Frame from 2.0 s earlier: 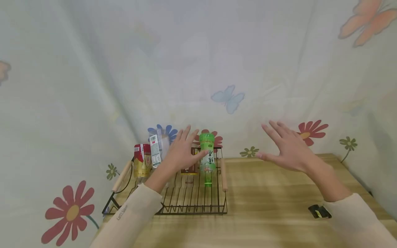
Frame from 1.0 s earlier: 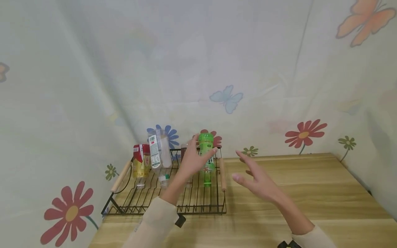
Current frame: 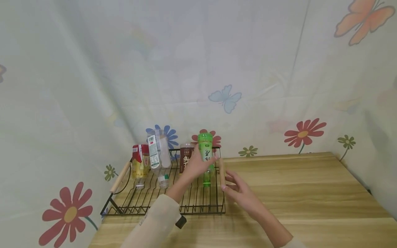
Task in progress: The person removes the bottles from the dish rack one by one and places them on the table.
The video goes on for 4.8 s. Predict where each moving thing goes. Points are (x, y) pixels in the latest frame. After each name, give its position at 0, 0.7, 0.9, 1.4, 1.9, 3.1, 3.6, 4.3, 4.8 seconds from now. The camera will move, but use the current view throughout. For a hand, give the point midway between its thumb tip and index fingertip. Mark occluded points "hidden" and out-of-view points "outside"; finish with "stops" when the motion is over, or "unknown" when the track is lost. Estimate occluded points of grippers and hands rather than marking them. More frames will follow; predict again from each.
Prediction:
green tea bottle: (207, 156) (207, 155) (211, 155) (211, 156) (212, 157) (213, 150) (214, 146) (224, 151) (227, 153)
left hand: (205, 147) (206, 150) (206, 153) (206, 156) (206, 157) (208, 151) (206, 150) (214, 153) (222, 153)
right hand: (219, 176) (218, 179) (218, 179) (218, 179) (217, 179) (218, 180) (224, 173) (246, 142) (230, 150)

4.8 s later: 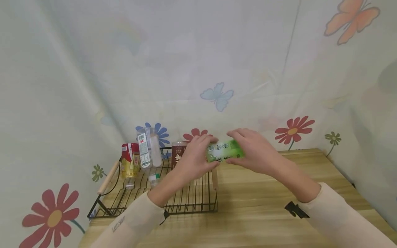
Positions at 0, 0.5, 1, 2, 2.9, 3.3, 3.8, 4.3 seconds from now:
green tea bottle: (220, 152) (221, 153) (221, 156) (222, 158) (225, 159) (225, 161) (228, 158) (247, 146)
left hand: (215, 151) (215, 154) (218, 156) (218, 158) (221, 160) (221, 162) (216, 158) (195, 149)
right hand: (222, 148) (222, 154) (223, 156) (223, 158) (225, 160) (225, 162) (228, 158) (247, 147)

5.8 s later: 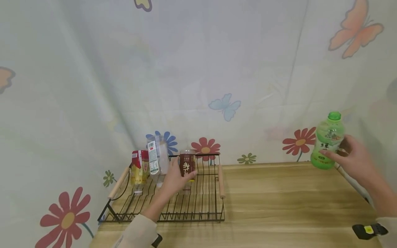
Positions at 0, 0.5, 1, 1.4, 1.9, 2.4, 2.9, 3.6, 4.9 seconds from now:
green tea bottle: (328, 142) (331, 148) (337, 158) (338, 164) (337, 166) stops
brown-labeled bottle: (187, 169) (185, 169) (186, 168) (187, 168) (188, 169) (187, 169) (187, 169) (187, 169) (193, 155)
left hand: (183, 162) (182, 163) (183, 167) (183, 167) (185, 169) (185, 171) (185, 171) (185, 170) (196, 157)
right hand: (317, 141) (321, 150) (329, 156) (332, 162) (332, 165) (329, 167) (329, 168) (328, 168) (325, 149)

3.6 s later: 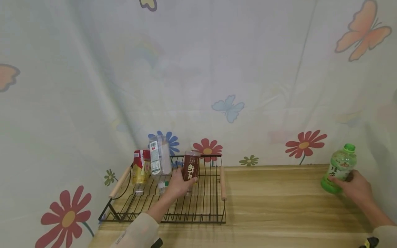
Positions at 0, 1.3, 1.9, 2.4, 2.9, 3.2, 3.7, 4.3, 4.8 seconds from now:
brown-labeled bottle: (190, 170) (201, 158) (222, 165) (229, 168) (230, 171) (231, 171) (232, 173) (235, 173) (246, 170)
left hand: (187, 171) (198, 158) (215, 165) (222, 167) (226, 169) (226, 170) (227, 172) (224, 170) (216, 169)
right hand: (331, 172) (330, 152) (248, 160) (232, 166) (230, 169) (230, 170) (231, 172) (234, 172) (243, 168)

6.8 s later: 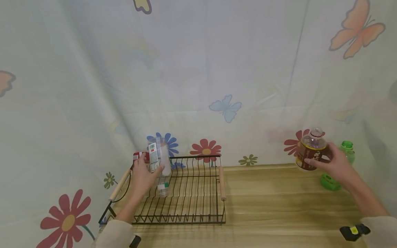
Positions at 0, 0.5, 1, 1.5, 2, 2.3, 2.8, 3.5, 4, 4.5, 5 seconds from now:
brown-labeled bottle: (311, 150) (313, 159) (313, 167) (313, 171) (310, 172) stops
left hand: (152, 158) (154, 163) (154, 165) (157, 165) (157, 166) (157, 167) (157, 165) (161, 165) stops
right hand: (305, 150) (307, 158) (306, 165) (306, 169) (305, 171) (305, 171) (306, 171) (305, 171) (305, 171) (306, 170) (318, 171)

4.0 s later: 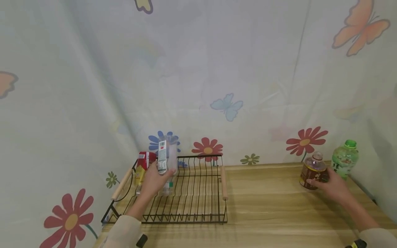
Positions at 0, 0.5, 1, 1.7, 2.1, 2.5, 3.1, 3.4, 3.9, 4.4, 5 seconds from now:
clear bottle with white label: (167, 161) (167, 160) (168, 157) (191, 159) (211, 165) (224, 166) (228, 169) (229, 170) (229, 170) (229, 171) (239, 173)
left hand: (164, 164) (163, 164) (163, 161) (181, 163) (199, 166) (211, 165) (221, 168) (223, 169) (225, 168) (225, 170) (220, 173)
right hand: (308, 171) (308, 170) (320, 171) (292, 159) (257, 160) (235, 163) (230, 169) (231, 170) (230, 170) (230, 170) (235, 172)

